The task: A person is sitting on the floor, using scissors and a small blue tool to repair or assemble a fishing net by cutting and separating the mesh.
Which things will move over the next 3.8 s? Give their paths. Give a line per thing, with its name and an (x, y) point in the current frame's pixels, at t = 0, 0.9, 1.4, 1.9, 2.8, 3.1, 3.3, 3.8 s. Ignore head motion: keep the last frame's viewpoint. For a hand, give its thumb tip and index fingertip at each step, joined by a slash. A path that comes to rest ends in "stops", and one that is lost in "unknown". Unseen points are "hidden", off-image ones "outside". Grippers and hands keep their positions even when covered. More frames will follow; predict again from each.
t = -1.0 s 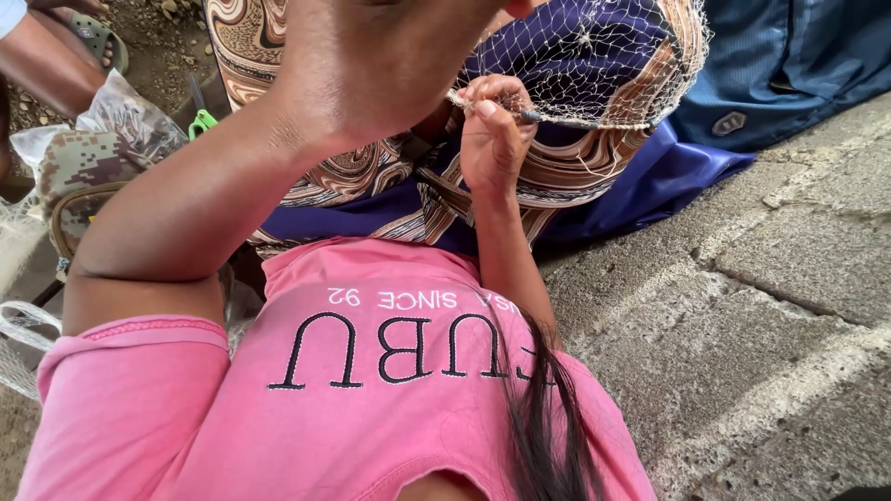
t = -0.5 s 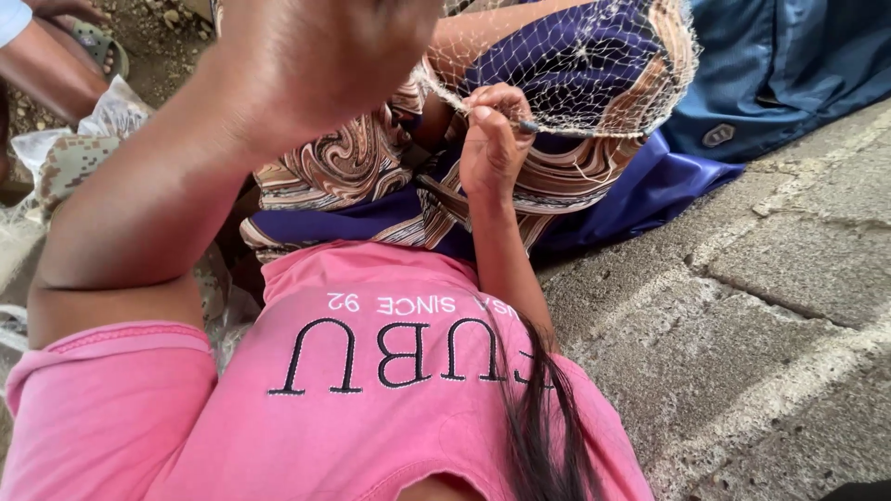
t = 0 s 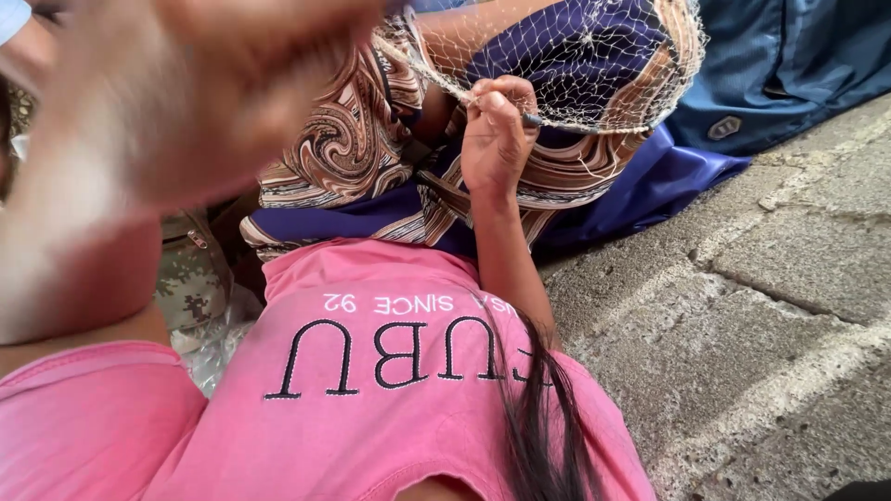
blue netting needle: hidden (416, 94) (444, 97) (519, 197) (378, 19) (428, 104) (439, 99) (478, 79)
left hand: (374, 70)/(432, 44) (429, 84)/(449, 90) (465, 98)/(489, 88) (538, 226)/(553, 220) (352, 18)/(345, 4) (446, 95)/(459, 72) (450, 97)/(459, 80) (501, 88)/(514, 65)
right hand: (490, 99)/(496, 94) (523, 100)/(510, 93) (519, 104)/(512, 97) (511, 99)/(501, 97) (505, 99)/(499, 99) (505, 98)/(499, 93) (504, 97)/(501, 95) (499, 106)/(503, 88)

